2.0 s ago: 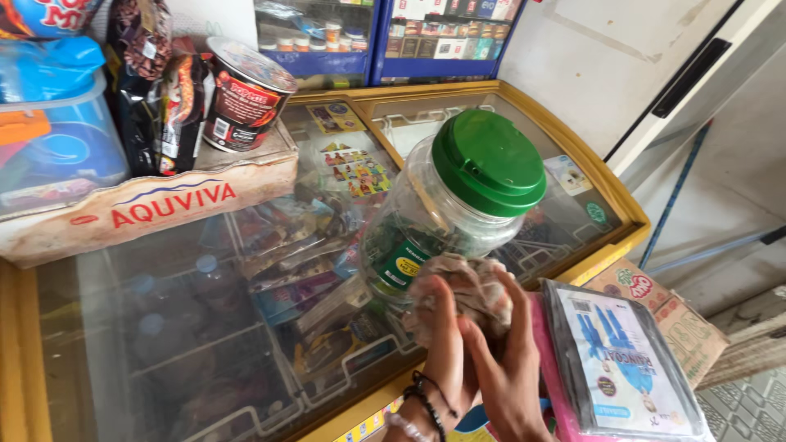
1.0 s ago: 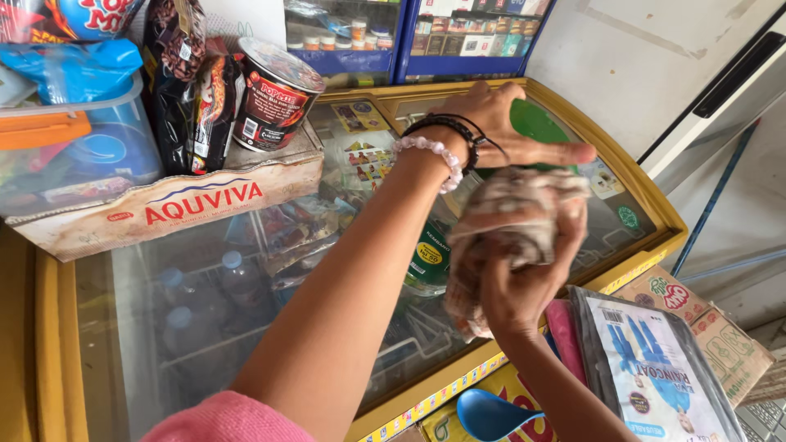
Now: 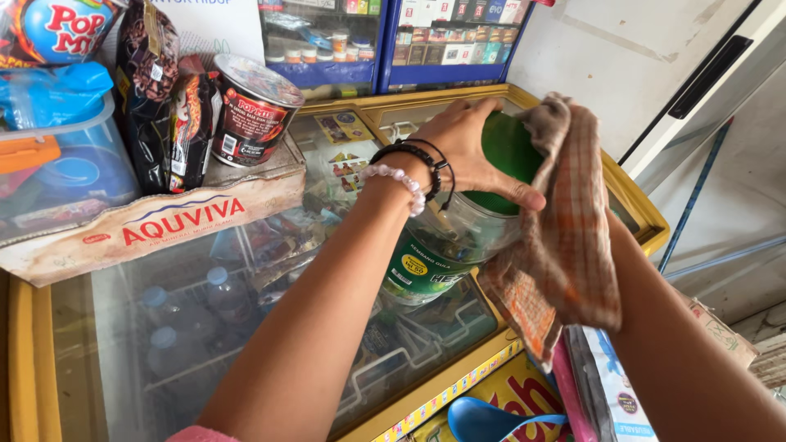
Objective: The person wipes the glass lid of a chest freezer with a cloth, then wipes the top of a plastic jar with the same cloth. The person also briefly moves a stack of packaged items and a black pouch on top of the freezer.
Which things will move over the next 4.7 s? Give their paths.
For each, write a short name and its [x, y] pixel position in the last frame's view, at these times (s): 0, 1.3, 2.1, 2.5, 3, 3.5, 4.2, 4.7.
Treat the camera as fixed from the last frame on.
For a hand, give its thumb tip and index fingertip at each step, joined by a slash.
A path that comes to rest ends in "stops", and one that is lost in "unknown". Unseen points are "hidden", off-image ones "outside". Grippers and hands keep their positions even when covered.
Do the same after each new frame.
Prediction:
clear plastic Hexos jar with green lid: [457, 221] [408, 211] [389, 218] [384, 262] [395, 282] [372, 231] [400, 204] [365, 190]
brown and orange checked cloth: [559, 227] [468, 218] [467, 300] [467, 259] [498, 266] [462, 393] [422, 386] [454, 316]
left hand: [531, 211]/[491, 98] [450, 167]/[372, 120] [392, 139]/[350, 111] [353, 161]/[343, 151] [310, 135]/[361, 147] [226, 86]/[294, 94] [309, 146]/[261, 142] [306, 163]/[211, 167]
right hand: [583, 117]/[547, 112] [473, 162]/[496, 150] [437, 271]/[448, 239] [432, 222]/[440, 191] [440, 177]/[423, 163] [446, 218]/[425, 201] [441, 221]/[415, 208] [439, 189]/[412, 181]

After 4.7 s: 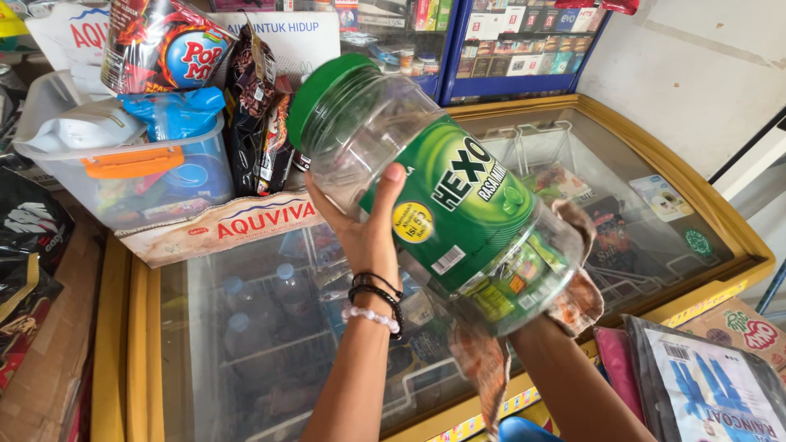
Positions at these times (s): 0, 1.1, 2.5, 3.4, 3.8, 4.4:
clear plastic Hexos jar with green lid: [442, 199] [394, 153] [442, 146] [488, 194] [471, 190] [460, 213]
brown and orange checked cloth: [522, 331] [530, 264] [474, 323] [548, 366] [578, 362] [534, 257]
left hand: [397, 171]/[304, 168] [424, 151]/[269, 155] [358, 149]/[296, 169] [457, 163]/[371, 121] [455, 162]/[358, 117] [497, 233]/[385, 151]
right hand: [516, 203]/[486, 192] [538, 216]/[534, 206] [476, 298]/[466, 284] [575, 254]/[541, 252] [549, 227]/[518, 238] [544, 202]/[522, 200]

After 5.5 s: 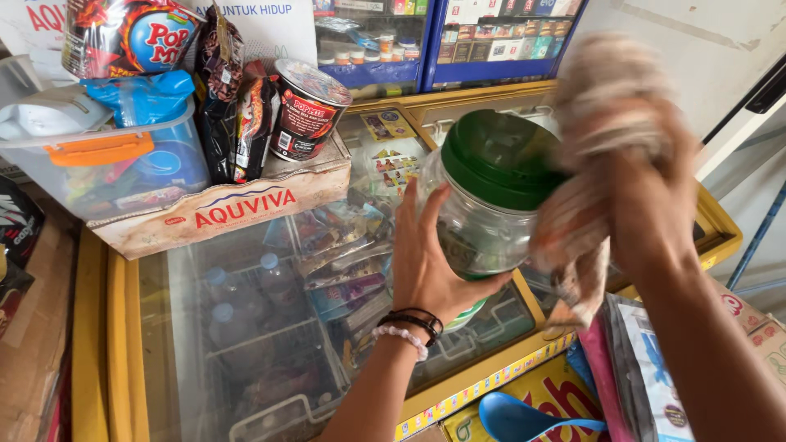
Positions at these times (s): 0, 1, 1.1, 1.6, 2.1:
clear plastic Hexos jar with green lid: [479, 219] [470, 216] [467, 216] [483, 224] [499, 224]
brown and orange checked cloth: [596, 172] [552, 194] [549, 195] [572, 210] [589, 210]
left hand: [506, 272]/[439, 183] [504, 264]/[432, 177] [505, 265]/[434, 179] [531, 224]/[451, 144] [553, 236]/[481, 120]
right hand: [617, 137]/[621, 107] [532, 159]/[544, 124] [525, 162]/[544, 123] [571, 187]/[582, 128] [606, 195]/[606, 142]

